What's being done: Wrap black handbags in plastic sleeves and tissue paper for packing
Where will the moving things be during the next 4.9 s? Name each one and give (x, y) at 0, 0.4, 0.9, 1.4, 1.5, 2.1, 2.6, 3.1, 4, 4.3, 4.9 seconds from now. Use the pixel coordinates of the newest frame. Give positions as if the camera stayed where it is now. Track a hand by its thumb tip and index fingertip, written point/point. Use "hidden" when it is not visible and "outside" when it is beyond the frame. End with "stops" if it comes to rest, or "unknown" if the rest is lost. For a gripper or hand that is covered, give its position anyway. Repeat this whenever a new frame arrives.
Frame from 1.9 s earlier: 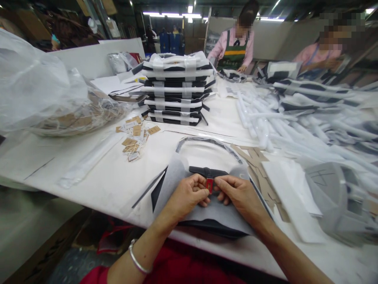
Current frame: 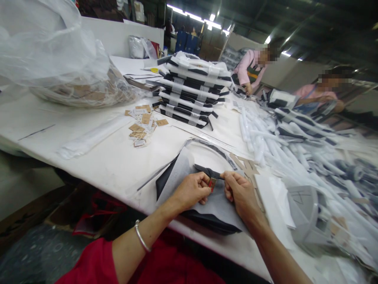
left hand: (213, 191)/(212, 188) (212, 193)/(211, 189) (211, 193)/(211, 190) (212, 184)/(212, 191) (215, 189)/(214, 192) (208, 189)/(211, 186) (206, 186)/(207, 189) (202, 184)/(204, 188) (204, 179)/(203, 180) (204, 179)/(201, 171) (209, 189)/(210, 173)
right hand: (225, 172)/(223, 181) (214, 179)/(216, 188) (215, 182)/(217, 189) (214, 182)/(218, 192) (214, 182)/(219, 192) (213, 181)/(218, 192) (210, 181)/(214, 190) (208, 182)/(206, 187) (209, 188)/(208, 195) (210, 187)/(208, 192) (215, 183)/(209, 180)

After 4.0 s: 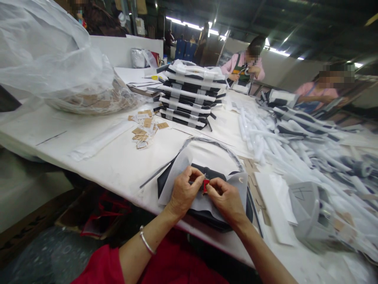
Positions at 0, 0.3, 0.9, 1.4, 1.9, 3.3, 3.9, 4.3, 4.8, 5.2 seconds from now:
translucent white tissue sheet: (204, 202) (204, 202) (207, 201) (207, 195) (209, 195) (205, 199) (197, 188) (196, 189) stops
left hand: (201, 175)/(200, 176) (201, 176)/(199, 168) (206, 186)/(207, 170) (205, 184)/(207, 171) (205, 182)/(205, 170) (211, 185)/(203, 175) (208, 211)/(216, 203) (206, 213)/(211, 207) (206, 213)/(209, 211) (204, 212)/(208, 210)
right hand: (206, 184)/(206, 191) (207, 183)/(206, 188) (211, 178)/(206, 176) (231, 182)/(236, 173) outside (213, 185)/(205, 183) (212, 194)/(207, 193) (210, 199)/(203, 201) (209, 196)/(203, 202) (206, 196)/(206, 199)

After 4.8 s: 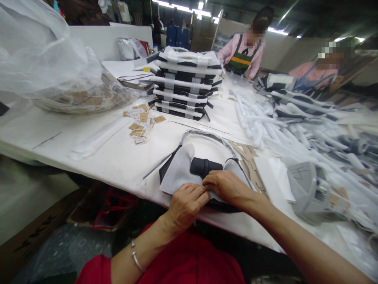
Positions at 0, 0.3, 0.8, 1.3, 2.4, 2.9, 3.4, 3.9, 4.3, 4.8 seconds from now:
left hand: (208, 199)/(210, 197) (206, 198)/(210, 196) (199, 168)/(200, 168) (188, 161)/(189, 159) unknown
right hand: (210, 183)/(205, 190) (207, 184)/(207, 187) (213, 182)/(212, 183) (213, 184)/(211, 185) (214, 181)/(211, 177) (215, 181)/(211, 176) (215, 179)/(215, 173) (219, 164)/(220, 170) (218, 167)/(217, 171) (217, 167)/(219, 171)

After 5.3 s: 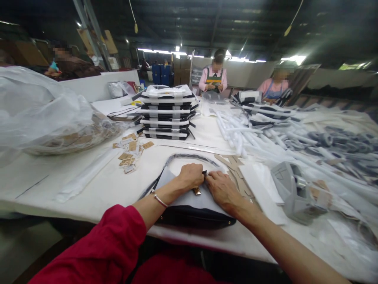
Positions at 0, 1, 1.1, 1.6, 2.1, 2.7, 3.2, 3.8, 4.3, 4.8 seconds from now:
translucent white tissue sheet: (196, 198) (200, 199) (200, 200) (200, 201) (200, 200) (197, 200) (197, 196) (197, 196) (191, 191) (194, 188)
left hand: (199, 173)/(199, 173) (197, 177)/(200, 167) (198, 177)/(200, 168) (198, 178)/(201, 168) (196, 178)/(200, 168) (197, 175)/(202, 168) (202, 175)/(199, 174) (208, 178)/(200, 174) (177, 171)/(172, 176) (176, 170)/(172, 173)
right hand: (208, 181)/(205, 182) (208, 175)/(210, 179) (209, 175)/(211, 178) (211, 177)/(209, 173) (203, 180)/(205, 184) (201, 179)/(206, 184) (198, 181)/(208, 181) (203, 170)/(207, 176) (200, 174)/(200, 174) (201, 174)/(205, 177)

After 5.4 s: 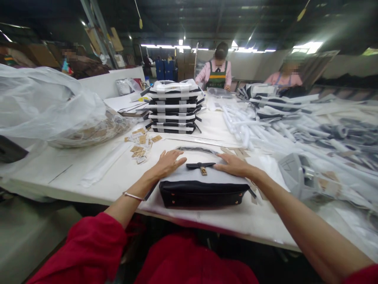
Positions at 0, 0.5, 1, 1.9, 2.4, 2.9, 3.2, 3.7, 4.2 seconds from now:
black handbag: (203, 179) (202, 181) (202, 171) stops
translucent white tissue sheet: (203, 175) (202, 184) (202, 175) (201, 177) (198, 173) (199, 174) (200, 171) (180, 160) (180, 160)
white foam strip: (263, 171) (263, 171) (263, 171) (263, 171) (263, 171) (263, 171) (263, 171) (265, 179) (278, 185)
left hand: (185, 160)/(186, 156) (182, 192)/(199, 183) (181, 182)/(195, 170) (194, 184)/(196, 169) (185, 176)/(184, 163) (188, 185)/(198, 176) (193, 182)/(206, 173) (197, 185)/(207, 177) (198, 188)/(208, 179)
right hand: (214, 166)/(216, 155) (219, 199)/(208, 183) (220, 184)/(207, 176) (219, 185)/(208, 177) (218, 184)/(209, 173) (211, 193)/(208, 175) (213, 191)/(209, 173) (267, 178)/(270, 169) (278, 176)/(280, 177)

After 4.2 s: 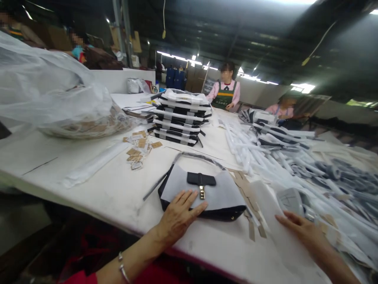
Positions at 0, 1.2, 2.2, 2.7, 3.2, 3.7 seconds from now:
white foam strip: (278, 222) (204, 191) (203, 194) (203, 196) (202, 198) (204, 194)
left hand: (193, 212)/(206, 203) (190, 211)/(199, 204) (195, 210)/(198, 212) (196, 207)/(202, 198) stops
right hand: (279, 212)/(280, 213) (206, 203)/(200, 194) (200, 192)/(197, 187) (203, 192)/(198, 186) (215, 210)/(208, 197) (230, 181)/(229, 181)

